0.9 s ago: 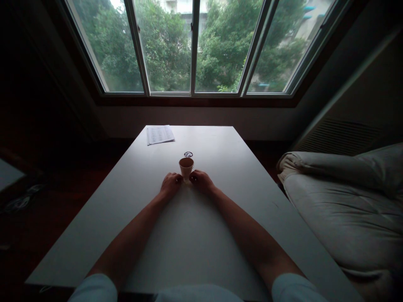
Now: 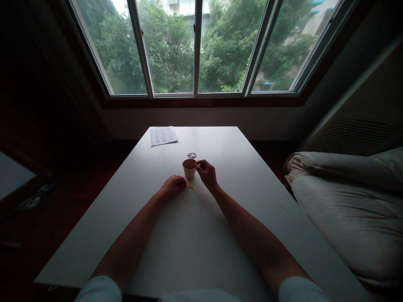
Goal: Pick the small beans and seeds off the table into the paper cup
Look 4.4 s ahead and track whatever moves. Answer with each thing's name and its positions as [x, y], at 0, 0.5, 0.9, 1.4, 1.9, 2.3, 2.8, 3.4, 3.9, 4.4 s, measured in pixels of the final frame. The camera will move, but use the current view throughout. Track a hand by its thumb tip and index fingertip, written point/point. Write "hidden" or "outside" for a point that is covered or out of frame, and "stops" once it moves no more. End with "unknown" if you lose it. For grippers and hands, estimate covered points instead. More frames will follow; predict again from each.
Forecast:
small seed: hidden [186, 183] [185, 176] [185, 162] hidden hidden hidden hidden hidden hidden
small brown bean: hidden hidden [179, 190] [179, 190] [179, 190] [179, 190] [179, 190] [181, 187] [184, 176] [185, 167]
left hand: [184, 186]/[186, 187] [185, 185]/[187, 185] [184, 177]/[185, 176] [185, 164]/[185, 164] [184, 165]/[184, 165] [177, 174]/[178, 175] [178, 187]/[179, 187] [180, 187]/[180, 187] [183, 177]/[184, 178] [186, 167]/[185, 167]

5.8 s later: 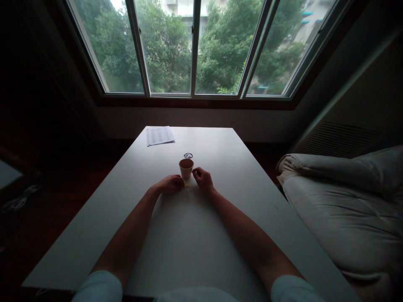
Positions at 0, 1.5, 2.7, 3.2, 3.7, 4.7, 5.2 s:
small dark bean: [183, 186] [175, 167] [183, 162] hidden hidden hidden hidden
left hand: [180, 189]/[184, 188] [174, 166]/[173, 164] [177, 165]/[181, 162] [184, 177]/[186, 177] [186, 188]/[190, 184] [184, 184]/[189, 182] [184, 183]/[188, 183]

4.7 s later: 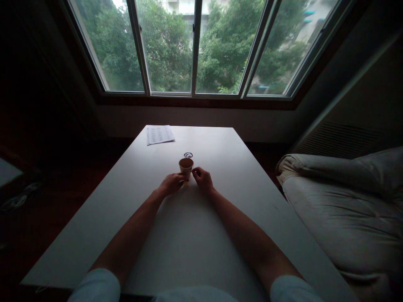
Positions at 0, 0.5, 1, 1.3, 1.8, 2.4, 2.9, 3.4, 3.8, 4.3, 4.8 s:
small yellow seed: hidden hidden hidden [188, 176] [182, 164] [182, 164] hidden hidden hidden hidden hidden

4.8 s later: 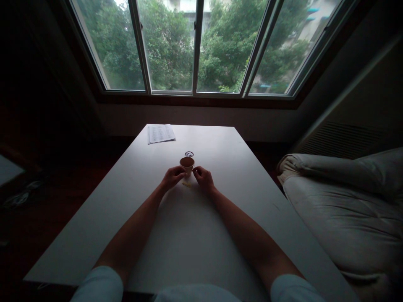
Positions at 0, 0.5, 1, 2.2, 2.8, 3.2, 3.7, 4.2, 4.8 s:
small yellow seed: [185, 174] [183, 164] hidden hidden hidden hidden hidden hidden hidden
small yellow seed: hidden hidden hidden [190, 181] [198, 170] [197, 165] [193, 162] hidden hidden
left hand: [186, 174]/[186, 173] [183, 166]/[183, 165] [181, 166]/[181, 166] [183, 180]/[184, 180] [185, 182]/[186, 179] [189, 187]/[188, 182] [189, 186]/[188, 183] [189, 185]/[189, 183] [186, 181]/[188, 181]
right hand: [195, 172]/[193, 172] [195, 171]/[193, 172] [194, 173]/[193, 173] [192, 181]/[190, 181] [200, 170]/[199, 170] [199, 165]/[199, 164] [195, 163]/[195, 162] [197, 162]/[196, 160] [196, 180]/[191, 180]

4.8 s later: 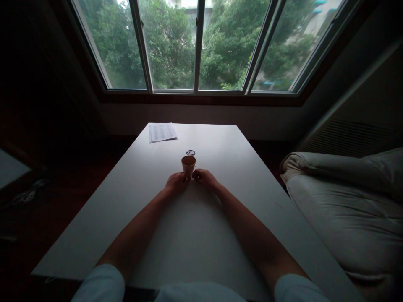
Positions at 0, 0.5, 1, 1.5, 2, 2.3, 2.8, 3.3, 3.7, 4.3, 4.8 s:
small yellow seed: hidden [190, 177] [187, 165] [184, 162] hidden hidden hidden hidden hidden hidden hidden
small yellow bean: hidden hidden hidden hidden hidden hidden hidden [194, 172] [198, 166] [197, 160] [193, 159]
left hand: [188, 180]/[190, 180] [190, 179]/[191, 178] [187, 167]/[187, 167] [185, 164]/[185, 165] [181, 169]/[181, 169] [185, 175]/[185, 175] [189, 182]/[188, 180] stops
right hand: [198, 179]/[193, 178] [195, 181]/[192, 179] [194, 179]/[192, 178] [194, 179]/[192, 178] [194, 180]/[191, 178] [194, 179]/[192, 179] [196, 178]/[193, 177] [198, 175]/[194, 173] [199, 167]/[198, 167] [201, 160]/[200, 159] [198, 158]/[195, 158]

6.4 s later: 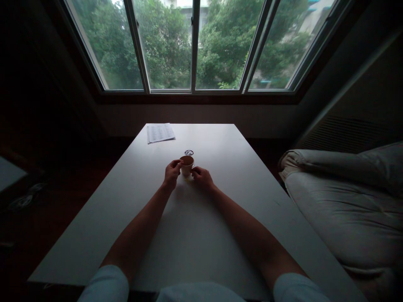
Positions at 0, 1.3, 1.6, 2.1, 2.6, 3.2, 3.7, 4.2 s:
small seed: hidden hidden hidden [182, 178] [182, 173] [184, 163] hidden hidden
small bean: hidden hidden hidden hidden hidden hidden [191, 177] [197, 168]
left hand: [183, 163]/[182, 162] [185, 180]/[187, 178] [185, 180]/[187, 178] [184, 179]/[186, 178] [184, 175]/[185, 173] [184, 167]/[184, 165] [179, 169]/[180, 168] [185, 177]/[186, 175]
right hand: [193, 173]/[191, 173] [194, 183]/[190, 182] [192, 183]/[189, 181] [193, 180]/[190, 180] [193, 179]/[191, 178] [191, 179]/[190, 178] [193, 176]/[192, 178] [198, 168]/[197, 169]

